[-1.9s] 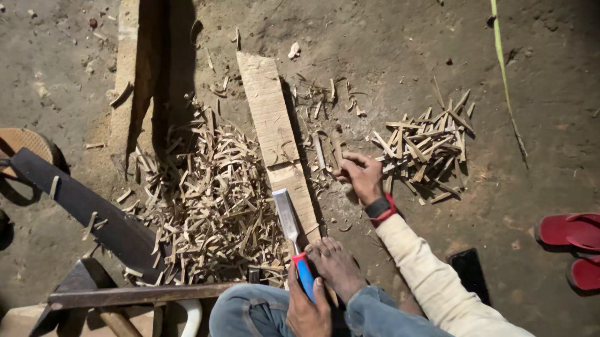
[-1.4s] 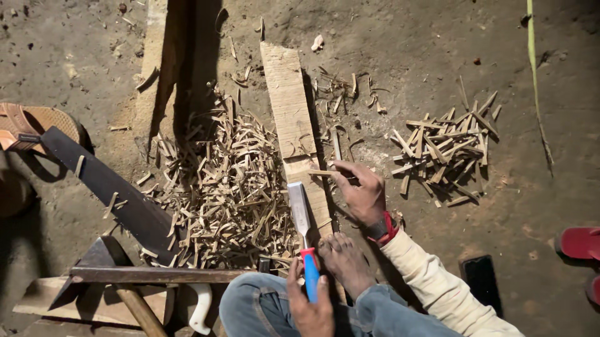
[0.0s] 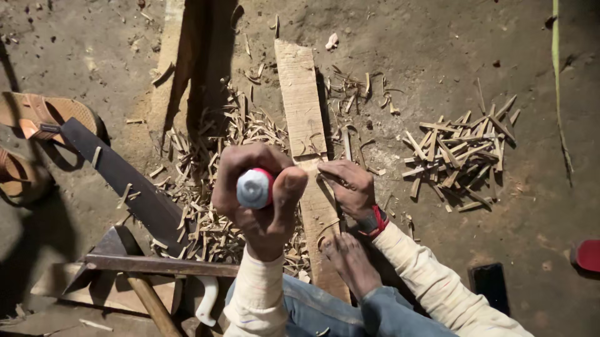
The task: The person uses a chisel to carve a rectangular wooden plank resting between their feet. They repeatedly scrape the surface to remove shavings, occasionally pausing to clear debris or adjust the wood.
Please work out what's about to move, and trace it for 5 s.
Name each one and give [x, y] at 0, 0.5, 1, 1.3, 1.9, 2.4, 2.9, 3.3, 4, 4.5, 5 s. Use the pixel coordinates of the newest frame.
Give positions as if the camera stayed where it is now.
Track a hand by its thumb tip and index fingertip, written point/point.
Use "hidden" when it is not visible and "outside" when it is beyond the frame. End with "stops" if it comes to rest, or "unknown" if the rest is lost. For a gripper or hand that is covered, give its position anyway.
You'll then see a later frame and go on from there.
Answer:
chisel with blue and red handle: [257, 187] [278, 163] [282, 159] [288, 160] [319, 156] [294, 176] [311, 257] [308, 260] [308, 257] [306, 256] [299, 247]
small wooden peg: [313, 168] hidden hidden hidden hidden [322, 156] [331, 165] [331, 171] [315, 167] stops
left hand: [293, 170]/[272, 166] [317, 145]/[295, 147] [321, 143]/[301, 144] [328, 142]/[311, 134] [362, 141]/[338, 134] [326, 168]/[309, 163] [326, 314]/[302, 289] outside/[357, 307] [345, 323]/[309, 278] [317, 292]/[298, 263] [324, 298]/[297, 271]
right hand: [324, 175]/[322, 163] [323, 177]/[321, 168] [322, 180]/[321, 170] [326, 182]/[322, 172] [326, 175]/[324, 170] [335, 163]/[335, 157] [347, 167]/[349, 166] [349, 178]/[350, 177] [325, 184]/[331, 176] [327, 184]/[323, 174] [320, 188]/[325, 171]

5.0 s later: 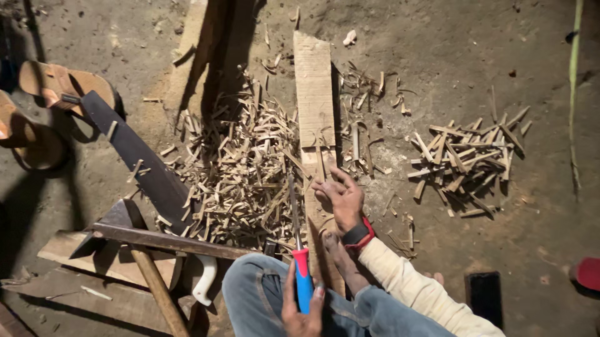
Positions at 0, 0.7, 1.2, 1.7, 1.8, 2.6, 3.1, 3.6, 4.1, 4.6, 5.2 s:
chisel with blue and red handle: [298, 240] [317, 245] [319, 243] [315, 210] [315, 230] [297, 236] [301, 234] [301, 235] [302, 235] [302, 235] [315, 246]
left hand: [319, 291]/[294, 262] [324, 287]/[312, 266] [327, 284]/[316, 263] [323, 248]/[311, 230] [325, 260]/[311, 242] [306, 274]/[292, 256] [310, 270]/[297, 253] [310, 270]/[298, 254] [311, 271]/[297, 254] [312, 272]/[298, 255] [321, 284]/[310, 268]

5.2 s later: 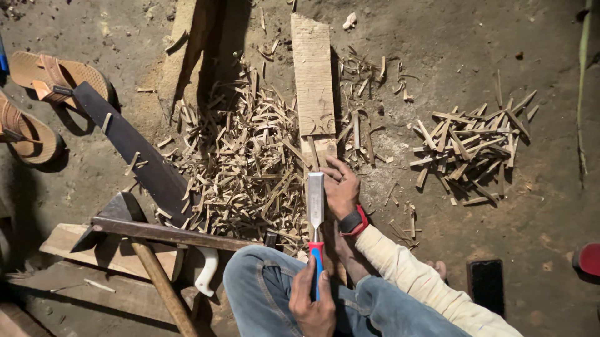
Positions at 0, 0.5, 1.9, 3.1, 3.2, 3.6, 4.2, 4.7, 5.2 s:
chisel with blue and red handle: [316, 236] [315, 236] [312, 235] [312, 234] [313, 227] [311, 229] [308, 218] [286, 209] [279, 216]
left hand: [323, 274]/[311, 258] [321, 272]/[310, 255] [320, 271]/[309, 256] [321, 271]/[311, 256] [321, 258]/[310, 244] [319, 266]/[308, 249] [317, 251]/[306, 235] [297, 249]/[283, 234] [293, 251]/[278, 238]
right hand: [319, 176]/[328, 157] [320, 175]/[328, 157] [317, 174]/[328, 155] [317, 173]/[327, 154] [316, 173]/[328, 155] [317, 174]/[329, 152] [317, 174]/[329, 153] [318, 179]/[325, 159] [324, 148]/[313, 141]

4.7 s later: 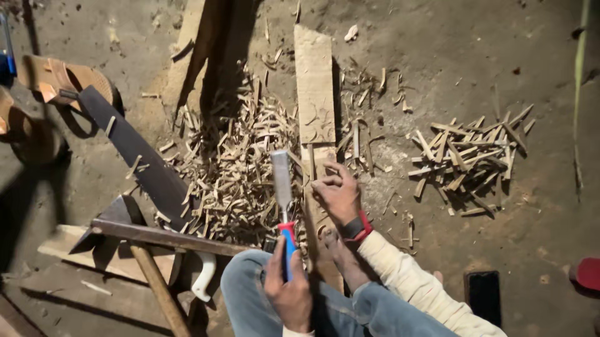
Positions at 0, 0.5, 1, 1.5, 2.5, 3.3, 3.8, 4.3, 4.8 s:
chisel with blue and red handle: [285, 216] [277, 222] [282, 223] [314, 233] [311, 197] [309, 198] [308, 207] [308, 207] [312, 196]
small wooden peg: [311, 163] [309, 164] [326, 162] [317, 161] [318, 160] [318, 164] hidden hidden hidden
left hand: [295, 256]/[281, 241] [291, 258]/[276, 244] [293, 259]/[278, 245] [318, 272]/[308, 251] [317, 226]/[307, 211] [314, 234]/[305, 216] [313, 239]/[303, 223] [313, 239]/[304, 222] [317, 223]/[308, 208]
right hand: [317, 187]/[325, 166] [324, 156]/[313, 149] [334, 170]/[334, 159] [325, 183]/[324, 171] [324, 176]/[323, 167] [322, 180]/[321, 173] [321, 181]/[320, 173] [319, 180]/[319, 172] [318, 175]/[318, 168]

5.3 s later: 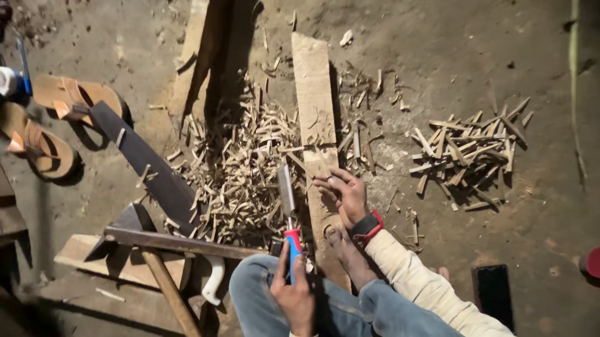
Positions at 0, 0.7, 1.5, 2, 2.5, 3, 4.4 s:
chisel with blue and red handle: [291, 225] [314, 219] [318, 218] [315, 205] [314, 206] [292, 216] [301, 207]
left hand: [299, 258]/[287, 242] [320, 255]/[310, 236] [326, 244]/[315, 227] [323, 238]/[314, 222] [323, 237]/[312, 220] [300, 248]/[289, 231] [307, 238]/[298, 222]

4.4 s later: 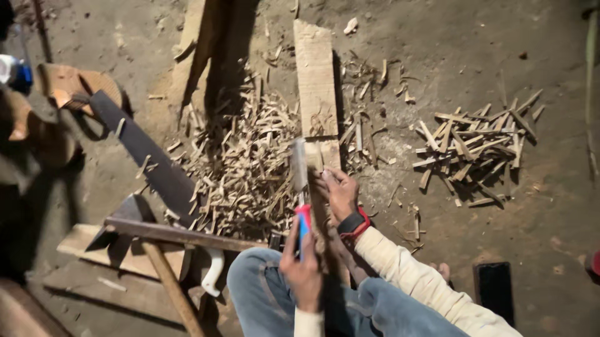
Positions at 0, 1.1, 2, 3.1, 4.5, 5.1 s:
chisel with blue and red handle: [302, 200] [308, 227] [308, 226] [312, 227] [325, 234] [328, 225]
thin brown wooden stick: [372, 150] [372, 150] [372, 155] [331, 158] [324, 155] [326, 150]
left hand: [308, 232]/[299, 215] [314, 262]/[303, 245] [314, 260]/[302, 244] [320, 260]/[308, 244] [328, 268]/[319, 251] [330, 254]/[322, 239]
right hand: [327, 171]/[323, 165] [376, 170]/[376, 166] [377, 145]/[379, 131] [340, 175]/[336, 172] [331, 177]/[329, 168] [332, 170]/[330, 164]

